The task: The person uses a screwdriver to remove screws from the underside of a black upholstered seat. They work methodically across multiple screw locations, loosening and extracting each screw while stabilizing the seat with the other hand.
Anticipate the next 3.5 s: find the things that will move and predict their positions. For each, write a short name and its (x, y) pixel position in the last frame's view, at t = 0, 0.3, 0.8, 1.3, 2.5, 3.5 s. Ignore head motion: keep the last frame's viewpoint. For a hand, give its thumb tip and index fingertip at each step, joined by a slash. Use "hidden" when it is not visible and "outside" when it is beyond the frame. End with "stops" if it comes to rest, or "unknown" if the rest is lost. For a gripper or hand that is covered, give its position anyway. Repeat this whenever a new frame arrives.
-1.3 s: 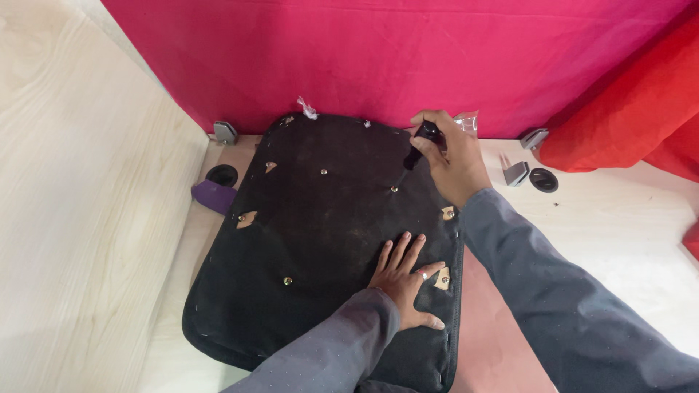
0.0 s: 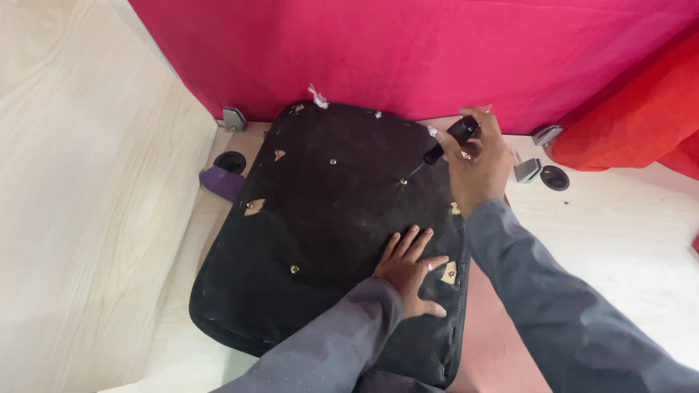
black-handled screwdriver: (437, 152) (416, 198) (408, 260) (429, 286) (423, 255) (377, 270)
left hand: (441, 311)/(442, 256) (376, 270)/(366, 246) (368, 313)/(344, 262) (395, 324)/(383, 293) (379, 288)/(359, 255) (410, 337)/(397, 249)
right hand: (439, 135)/(460, 113) (423, 184)/(438, 153) (413, 247)/(424, 211) (433, 273)/(444, 240) (452, 249)/(465, 234) (408, 292)/(419, 235)

